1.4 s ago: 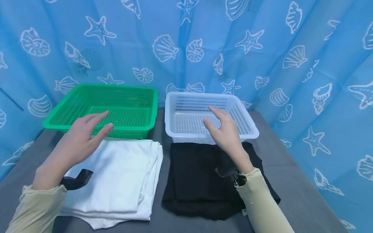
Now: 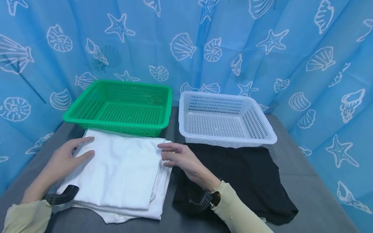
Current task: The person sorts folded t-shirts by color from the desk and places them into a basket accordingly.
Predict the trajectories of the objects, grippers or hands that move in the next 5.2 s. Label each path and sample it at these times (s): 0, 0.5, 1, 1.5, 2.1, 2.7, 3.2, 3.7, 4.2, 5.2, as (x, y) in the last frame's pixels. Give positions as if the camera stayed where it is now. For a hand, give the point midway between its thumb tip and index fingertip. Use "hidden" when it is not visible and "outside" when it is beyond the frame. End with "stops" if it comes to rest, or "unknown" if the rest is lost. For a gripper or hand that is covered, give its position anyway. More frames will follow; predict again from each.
folded white t-shirt: (117, 168) (117, 168) (117, 169) (115, 170) (110, 155) (121, 109) (129, 90) (128, 109) stops
left hand: (97, 145) (96, 145) (100, 150) (99, 152) (81, 140) (92, 98) (105, 75) (105, 86) (95, 122) (102, 151)
right hand: (164, 151) (165, 150) (153, 155) (147, 157) (155, 147) (163, 100) (161, 88) (157, 99) (170, 125) (166, 148)

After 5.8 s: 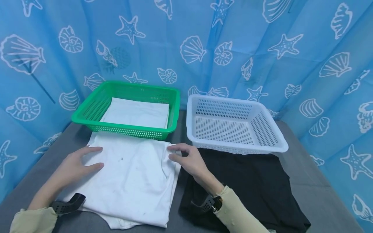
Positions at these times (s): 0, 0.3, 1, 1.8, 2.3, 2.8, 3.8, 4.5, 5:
folded white t-shirt with dark speck: (127, 176) (127, 176) (125, 176) (125, 176) (128, 175) (119, 174) (121, 174) (121, 173) (117, 169)
left hand: (106, 156) (105, 154) (100, 150) (99, 149) (104, 154) (89, 158) (102, 160) (101, 162) (90, 154)
right hand: (172, 153) (170, 153) (166, 156) (157, 166) (166, 164) (168, 160) (170, 159) (160, 164) (162, 158)

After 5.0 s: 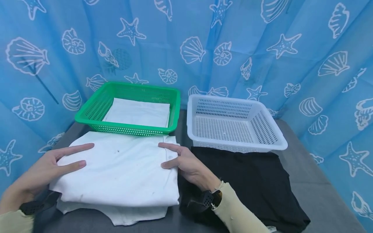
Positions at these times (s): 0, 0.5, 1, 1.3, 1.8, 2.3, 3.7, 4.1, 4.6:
folded white t-shirt with dark speck: (119, 167) (123, 164) (131, 154) (139, 146) (143, 110) (135, 95) (133, 107) stops
folded off-white t-shirt: (114, 213) (114, 213) (114, 213) (114, 213) (114, 213) (114, 213) (114, 213) (114, 213) (126, 171)
left hand: (93, 153) (89, 148) (92, 137) (100, 127) (107, 96) (112, 79) (105, 145) (109, 147) (110, 152)
right hand: (163, 156) (169, 150) (177, 139) (182, 134) (182, 101) (168, 90) (176, 150) (167, 156) (170, 160)

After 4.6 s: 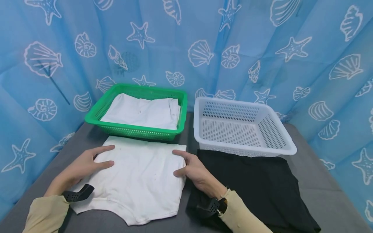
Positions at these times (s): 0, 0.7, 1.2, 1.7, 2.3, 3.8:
left hand: (118, 154) (118, 153) (121, 153) (118, 151) (112, 146) unknown
right hand: (176, 163) (178, 161) (178, 160) (178, 159) (180, 155) unknown

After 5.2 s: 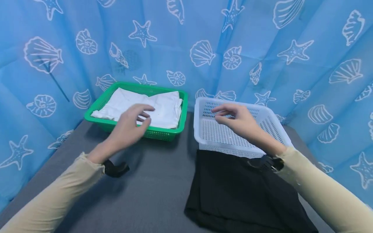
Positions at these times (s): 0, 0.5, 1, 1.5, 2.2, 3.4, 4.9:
left hand: (156, 114) (199, 164) (209, 161) (214, 167) (218, 179) stops
right hand: (216, 115) (272, 158) (281, 171) (280, 174) (281, 174) (281, 172) (274, 183)

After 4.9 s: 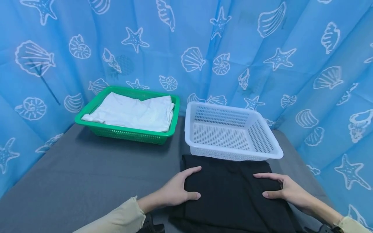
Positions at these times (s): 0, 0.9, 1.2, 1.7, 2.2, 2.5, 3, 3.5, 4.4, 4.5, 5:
folded black t-shirt: (231, 194) (238, 193) (239, 188) (240, 156) (238, 122) (232, 124) (230, 133) stops
folded black t-shirt: hidden hidden hidden (240, 201) (240, 201) (240, 201) (240, 201) (240, 201) (239, 192) (239, 192) (235, 187)
left hand: (206, 181) (209, 175) (207, 170) (204, 141) (211, 109) (209, 114) (201, 124) (203, 163) (210, 179) (210, 181) (203, 174)
right hand: (262, 184) (273, 182) (278, 178) (285, 147) (273, 112) (261, 116) (272, 128) (278, 163) (264, 179) (263, 179) (263, 183)

